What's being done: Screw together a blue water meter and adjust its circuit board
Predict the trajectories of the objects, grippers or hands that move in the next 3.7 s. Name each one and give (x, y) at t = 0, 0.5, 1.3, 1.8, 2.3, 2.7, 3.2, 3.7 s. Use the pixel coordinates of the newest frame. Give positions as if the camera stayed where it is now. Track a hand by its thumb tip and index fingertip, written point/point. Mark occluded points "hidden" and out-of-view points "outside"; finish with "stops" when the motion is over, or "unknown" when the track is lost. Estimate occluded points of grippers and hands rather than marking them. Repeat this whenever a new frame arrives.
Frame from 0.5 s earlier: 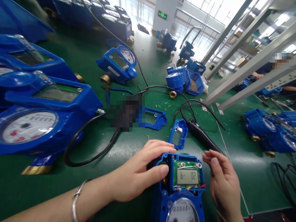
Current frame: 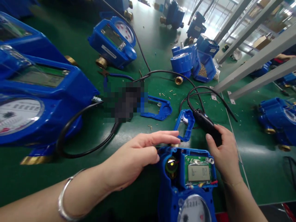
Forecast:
blue water meter with exposed circuit board: (187, 187) (198, 184) (187, 191) (187, 191) (191, 177) (183, 178) (180, 182) (179, 176)
black electric screwdriver: (209, 128) (210, 128) (211, 128) (210, 128) (209, 125) (264, 125) hidden hidden
left hand: (161, 162)/(182, 146) (187, 193)/(180, 151) (166, 187)/(165, 156) (168, 186)/(165, 154) (179, 182)/(187, 145) (182, 185)/(177, 138) (175, 186)/(178, 143) (172, 190)/(176, 141)
right hand: (208, 136)/(214, 126) (214, 131)/(220, 123) (211, 135)/(222, 122) (210, 134)/(221, 122) (201, 131)/(211, 121) (250, 123)/(260, 119) unknown

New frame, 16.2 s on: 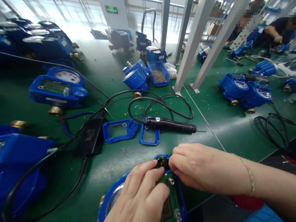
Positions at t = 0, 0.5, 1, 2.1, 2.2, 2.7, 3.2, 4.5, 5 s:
blue water meter with exposed circuit board: (148, 197) (149, 198) (149, 199) (151, 207) (149, 209) (151, 212) (152, 206) (159, 193) (153, 189)
right hand: (177, 172)/(179, 176) (172, 144)/(165, 146) outside/(167, 185) outside/(164, 189) outside/(167, 182) outside/(169, 177) outside/(170, 178) outside/(190, 159) (161, 215)/(180, 159)

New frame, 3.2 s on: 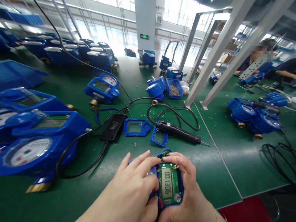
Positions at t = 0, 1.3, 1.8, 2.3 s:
blue water meter with exposed circuit board: (158, 184) (165, 177) (160, 175) (160, 179)
left hand: (150, 192)/(160, 196) (167, 197)/(175, 152) unknown
right hand: outside/(177, 164) (162, 213)/(193, 159) (161, 202)/(184, 158) (166, 218)/(181, 161)

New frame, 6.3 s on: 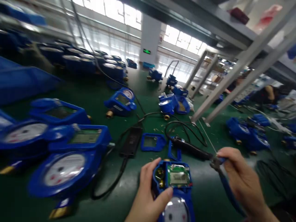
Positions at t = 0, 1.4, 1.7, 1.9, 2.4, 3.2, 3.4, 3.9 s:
blue water meter with exposed circuit board: (173, 191) hidden (179, 187) (181, 193) (181, 191) (182, 194) (183, 194) (182, 197)
blue-handled cutting pliers: (224, 177) hidden (216, 193) (214, 196) (218, 190) (203, 188) (200, 184) (207, 197)

